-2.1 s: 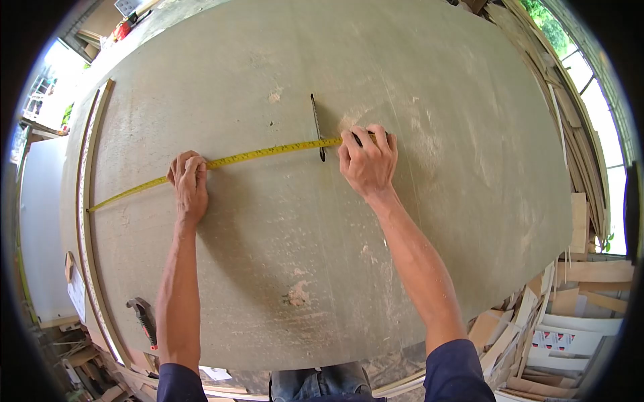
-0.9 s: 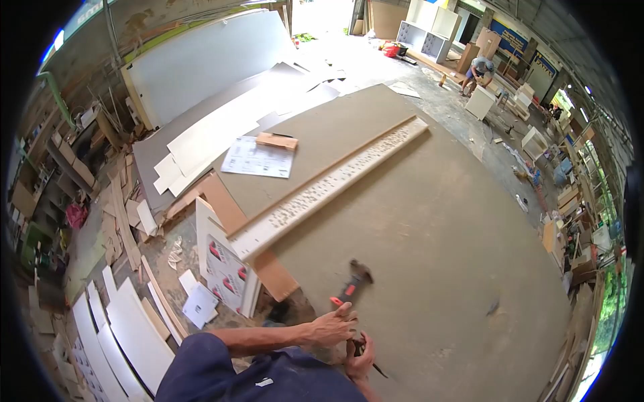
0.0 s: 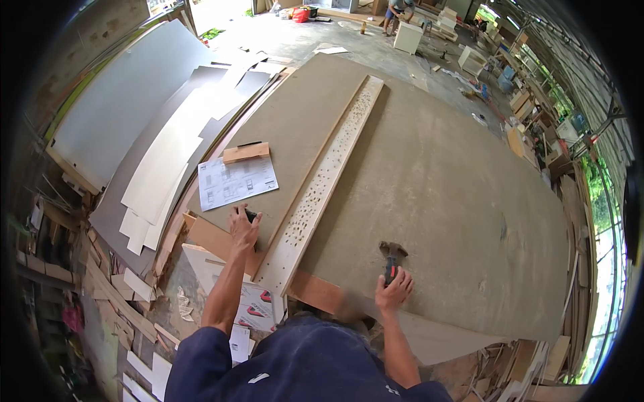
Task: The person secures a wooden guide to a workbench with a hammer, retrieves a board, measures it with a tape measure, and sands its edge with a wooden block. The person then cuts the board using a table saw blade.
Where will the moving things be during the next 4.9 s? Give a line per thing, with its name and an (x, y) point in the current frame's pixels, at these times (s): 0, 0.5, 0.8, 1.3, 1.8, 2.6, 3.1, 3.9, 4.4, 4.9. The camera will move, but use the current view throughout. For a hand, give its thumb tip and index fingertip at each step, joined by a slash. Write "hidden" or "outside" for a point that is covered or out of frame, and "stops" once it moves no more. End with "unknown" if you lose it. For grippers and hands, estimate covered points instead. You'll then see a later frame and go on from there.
claw hammer with red and black handle: (391, 263) (385, 261) (333, 240) (308, 228) (314, 218) (313, 227) (359, 185) (348, 174) (352, 167) (379, 111)
left hand: (260, 214)/(244, 205) (307, 261)/(275, 229) (305, 258)/(275, 225) (305, 255)/(275, 225) (305, 256)/(274, 226) (308, 246)/(282, 219) (329, 210)/(323, 180) stops
right hand: (382, 274)/(399, 267) (376, 268)/(377, 268) (330, 250)/(338, 251) (306, 234)/(314, 229) (304, 231)/(312, 223) (308, 235)/(318, 237) (353, 184)/(360, 191) (348, 168)/(356, 173) (348, 164)/(356, 171) (372, 106)/(377, 116)

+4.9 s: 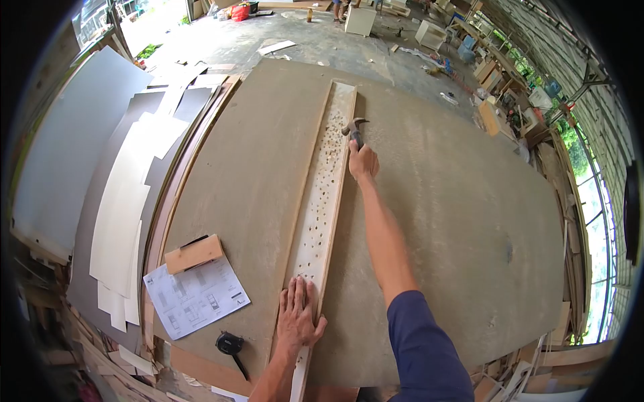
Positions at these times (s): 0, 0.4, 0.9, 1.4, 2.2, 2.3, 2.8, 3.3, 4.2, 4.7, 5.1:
claw hammer with red and black handle: (356, 136) (350, 137) (356, 133) (349, 127) (312, 165) (288, 193) (269, 212) (269, 212) hidden hidden hidden
right hand: (351, 140)/(358, 152) (346, 143)/(356, 150) (348, 141)/(359, 149) (347, 136)/(357, 145) (303, 183)/(316, 174) (278, 214)/(288, 198) (347, 343)/(347, 341) (454, 395)/(452, 396) outside outside outside

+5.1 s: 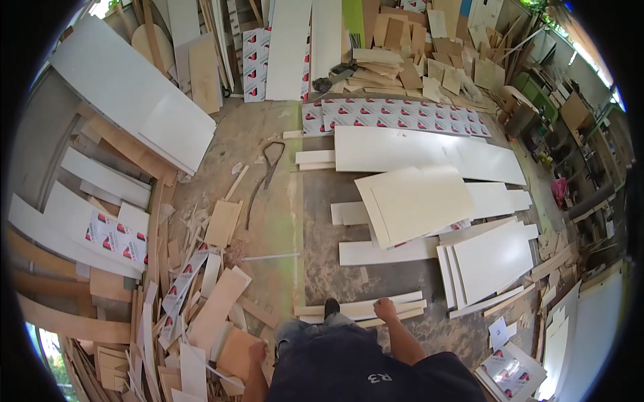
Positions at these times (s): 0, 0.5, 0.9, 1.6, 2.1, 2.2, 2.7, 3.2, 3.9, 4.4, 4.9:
long white board with brown stain: (431, 153) (431, 153) (431, 153) (431, 153) (397, 145) (394, 152) (389, 154) (390, 140) (373, 105) (319, 83) (312, 92)
left hand: (266, 344)/(270, 345) (241, 285)/(239, 290) (247, 127)/(248, 131) (291, 112)/(290, 115) (337, 127)/(337, 128) (336, 131)/(337, 131) (341, 134)/(339, 132) (341, 111)/(337, 113) (302, 85)/(300, 90) (269, 84)/(265, 94) (309, 88)/(302, 99)
right hand: (375, 303)/(376, 306) (327, 216)/(329, 220) (329, 185)/(328, 190) (317, 144)/(313, 148) (329, 166)/(329, 172) (332, 170)/(332, 178) (341, 176)/(341, 182) (333, 155)/(335, 160) (289, 126)/(294, 132) (256, 89)/(255, 98) (220, 95)/(222, 102)

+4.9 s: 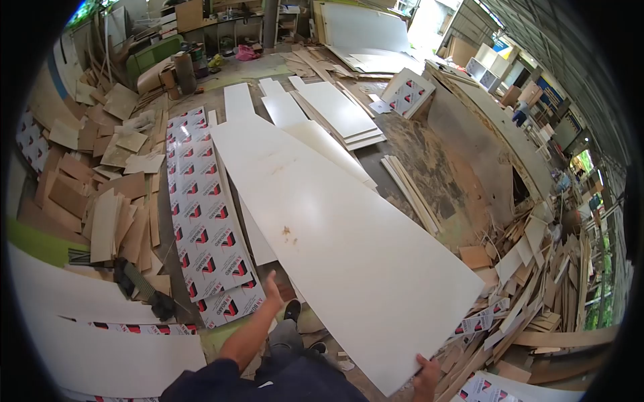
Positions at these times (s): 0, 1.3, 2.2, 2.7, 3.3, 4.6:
long white board with brown stain: (330, 233) (317, 268) (345, 281) (341, 268) (397, 260) (507, 191)
left hand: (273, 270)/(285, 283) (247, 280)/(245, 294) (244, 311)/(259, 321) (244, 265)/(264, 269) (293, 248)/(318, 246) (464, 178)/(463, 184)
right hand: (415, 353)/(420, 341) (395, 267)/(395, 261) (418, 270)/(428, 275) (429, 263)/(438, 274) (529, 306)/(524, 325) (575, 224)/(571, 231)

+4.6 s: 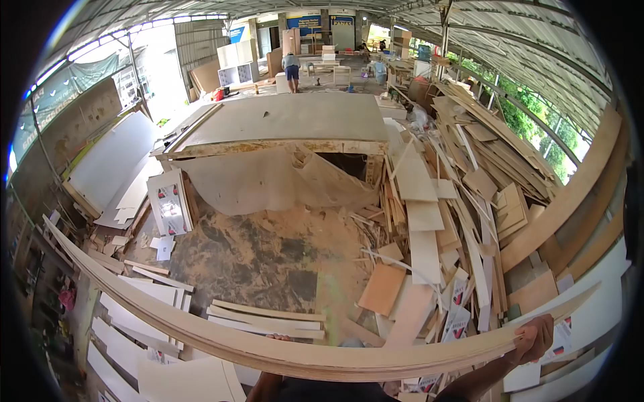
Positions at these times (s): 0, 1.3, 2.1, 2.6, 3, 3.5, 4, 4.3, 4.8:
long white board with brown stain: (317, 360) (286, 127) (299, 129) (292, 125) (292, 131) (267, 123) (230, 127) (219, 131) (205, 131)
left hand: (262, 331)/(272, 327) (273, 194)/(279, 191) (283, 175)/(289, 174) (284, 170)/(291, 175) (284, 168)/(292, 170) (286, 155)/(298, 159) (206, 185)/(212, 185) (196, 174)/(200, 174) (167, 175)/(170, 175)
right hand: (533, 327)/(525, 336) (368, 102)/(371, 106) (362, 119)/(367, 124) (359, 115)/(362, 118) (385, 146)/(391, 141) (301, 140)/(303, 136) (245, 150)/(249, 143) (231, 146)/(236, 139) (195, 148)/(200, 142)

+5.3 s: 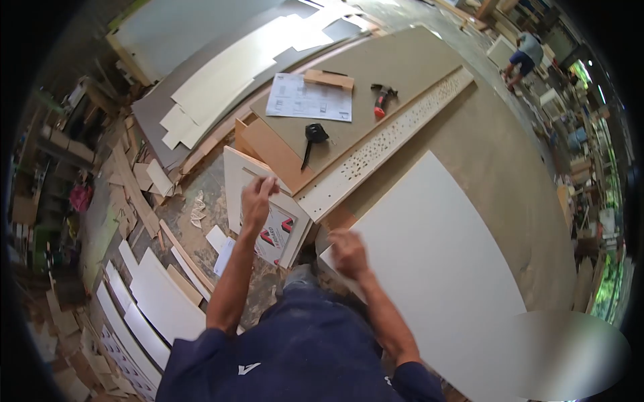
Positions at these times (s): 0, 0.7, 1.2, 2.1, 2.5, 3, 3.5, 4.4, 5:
black tape measure with yellow blade: (316, 134) (321, 133) (324, 134) (385, 356) (320, 391) (370, 390) (371, 393) (404, 337) (329, 181)
long white board with brown stain: (443, 276) (452, 271) (474, 288) (446, 296) stops
left hand: (270, 178)/(276, 182) (325, 143)/(322, 122) (326, 144)/(327, 127) (416, 323)/(413, 319) (469, 254)/(469, 243) (441, 282)/(453, 274) (443, 281)/(453, 273) (429, 304)/(427, 308) (323, 161)/(337, 169)
right hand: (332, 249)/(328, 242) (330, 254)/(327, 251) (346, 238)/(348, 231) (383, 351)/(391, 352) (326, 388)/(326, 386) (374, 386)/(373, 385) (376, 391)/(376, 391) (400, 333)/(405, 328) (329, 202)/(356, 183)

